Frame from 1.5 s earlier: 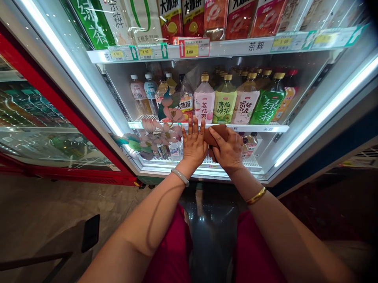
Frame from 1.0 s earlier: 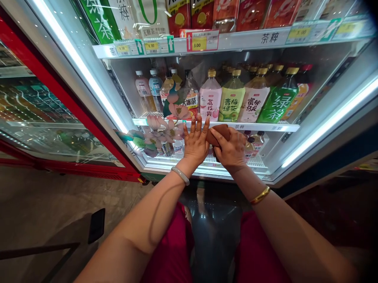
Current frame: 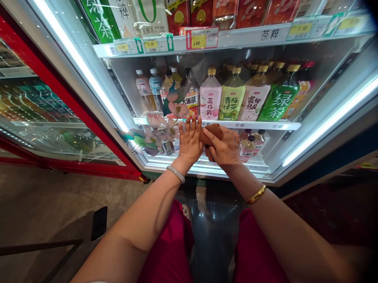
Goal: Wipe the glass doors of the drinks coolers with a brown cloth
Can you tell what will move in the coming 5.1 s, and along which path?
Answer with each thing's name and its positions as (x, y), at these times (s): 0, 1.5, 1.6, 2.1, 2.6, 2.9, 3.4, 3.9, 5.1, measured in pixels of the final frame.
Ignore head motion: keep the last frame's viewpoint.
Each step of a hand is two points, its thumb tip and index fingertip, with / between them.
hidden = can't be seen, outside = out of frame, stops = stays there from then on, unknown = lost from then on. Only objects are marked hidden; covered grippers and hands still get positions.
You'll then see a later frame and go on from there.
brown cloth: (211, 135) (199, 135) (204, 126) (203, 122) (192, 129) (185, 137) (177, 133) (176, 132) (169, 128)
left hand: (201, 136)/(200, 118) (188, 138)/(187, 121) (188, 137)/(187, 120) (183, 136)/(180, 119) (176, 139)/(175, 122) (175, 138)/(173, 121) (169, 137)/(165, 118) (169, 137)/(166, 119) (158, 138)/(156, 119)
right hand: (213, 141)/(209, 127) (201, 139)/(195, 126) (206, 134)/(201, 118) (203, 132)/(199, 116) (192, 137)/(186, 125) (187, 143)/(180, 132) (179, 138)/(172, 125) (177, 138)/(171, 127) (170, 134)/(164, 120)

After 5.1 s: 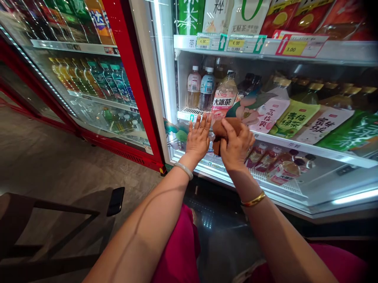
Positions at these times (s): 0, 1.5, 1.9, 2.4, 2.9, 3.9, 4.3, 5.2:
brown cloth: (225, 130) (193, 127) (203, 123) (223, 128) (240, 119) (286, 131) (306, 135) (311, 141)
left hand: (205, 136)/(210, 117) (186, 131)/(183, 113) (194, 130)/(189, 110) (224, 139)/(212, 120) (241, 132)/(238, 105) (278, 141)/(282, 114) (284, 145)/(303, 118) (294, 151)/(314, 124)
right hand: (224, 136)/(223, 120) (194, 130)/(189, 120) (203, 130)/(201, 116) (224, 139)/(221, 125) (261, 134)/(266, 117) (291, 136)/(290, 119) (307, 135)/(326, 115) (315, 136)/(324, 118)

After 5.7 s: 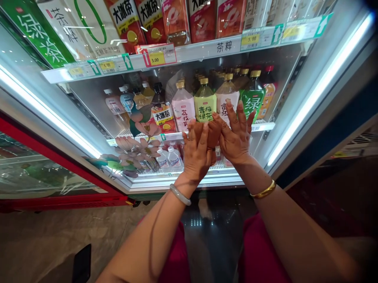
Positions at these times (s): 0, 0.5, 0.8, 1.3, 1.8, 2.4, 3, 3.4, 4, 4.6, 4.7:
brown cloth: (210, 134) (216, 136) (223, 139) (227, 122) (232, 127) (246, 133) (250, 132) (250, 131) (255, 125) (250, 131) (249, 125)
left hand: (207, 146)/(202, 123) (212, 147)/(210, 128) (221, 148)/(221, 131) (229, 139)/(230, 115) (227, 143)/(233, 120) (236, 146)/(252, 125) (236, 144)/(250, 122) (243, 145)/(258, 122) (252, 139)/(263, 115) (241, 143)/(257, 119) (236, 139)/(248, 110)
right hand: (219, 128)/(213, 112) (226, 126)/(228, 106) (226, 127)/(229, 110) (233, 125)/(230, 110) (246, 120)/(249, 100) (259, 118)/(267, 96) (264, 121)/(279, 96) (264, 121)/(276, 98) (267, 122)/(275, 100) stops

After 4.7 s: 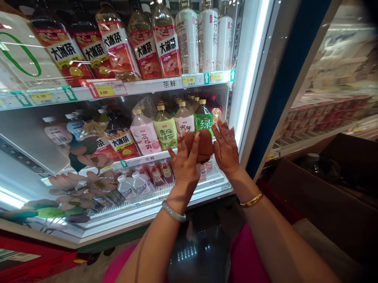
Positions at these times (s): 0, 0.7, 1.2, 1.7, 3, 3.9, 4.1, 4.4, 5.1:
brown cloth: (200, 146) (211, 143) (220, 144) (218, 138) (225, 142) (233, 142) (226, 141) (237, 139) (222, 145)
left hand: (194, 158)/(194, 135) (204, 156)/(208, 135) (213, 156)/(219, 137) (213, 154)/(213, 132) (214, 151)/(213, 134) (193, 159)/(187, 137) (193, 162)/(189, 141) (203, 165)/(202, 144) (203, 164)/(202, 144)
right hand: (214, 141)/(213, 124) (220, 142)/(218, 126) (232, 139)/(232, 123) (233, 139)/(233, 123) (217, 145)/(216, 132) (238, 145)/(241, 129) (223, 147)/(229, 133) (230, 148)/(239, 131) (220, 156)/(222, 140)

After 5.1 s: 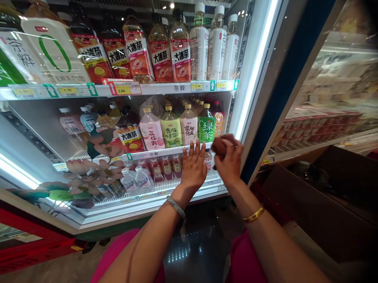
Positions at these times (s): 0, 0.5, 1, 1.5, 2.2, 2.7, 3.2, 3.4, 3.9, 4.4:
brown cloth: (222, 146) (213, 148) (208, 147) (196, 149) (184, 153) (177, 150) (164, 148) (153, 153) (154, 150) (148, 147)
left hand: (203, 162)/(203, 144) (199, 162)/(198, 143) (193, 163)/(192, 143) (179, 158)/(175, 141) (168, 162)/(167, 144) (158, 161)/(154, 144) (147, 166)/(144, 147) (140, 169)/(138, 150) (139, 168)/(129, 149) (133, 167)/(126, 149)
right hand: (219, 156)/(222, 142) (212, 158)/(213, 144) (206, 157)/(208, 143) (196, 159)/(194, 146) (186, 161)/(182, 150) (179, 161)/(174, 148) (165, 160)/(160, 145) (156, 164)/(149, 150) (157, 160)/(150, 147) (153, 156)/(142, 144)

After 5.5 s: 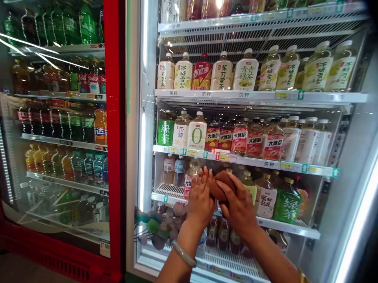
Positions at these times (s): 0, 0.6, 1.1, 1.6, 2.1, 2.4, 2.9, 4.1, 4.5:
brown cloth: (221, 186) (193, 163) (183, 146) (189, 135) (209, 128) (213, 120) (218, 128) (233, 141) (236, 147)
left hand: (208, 190)/(210, 170) (186, 168)/(183, 148) (172, 152)/(173, 134) (170, 142)/(168, 125) (187, 136)/(189, 118) (204, 128)/(205, 110) (204, 136)/(208, 117) stops
right hand: (226, 193)/(220, 179) (203, 170)/(189, 163) (189, 159)/(174, 153) (191, 149)/(179, 141) (210, 143)/(200, 135) (213, 140)/(207, 129) (213, 140)/(210, 133) (225, 137)/(222, 133) (226, 141)/(222, 141)

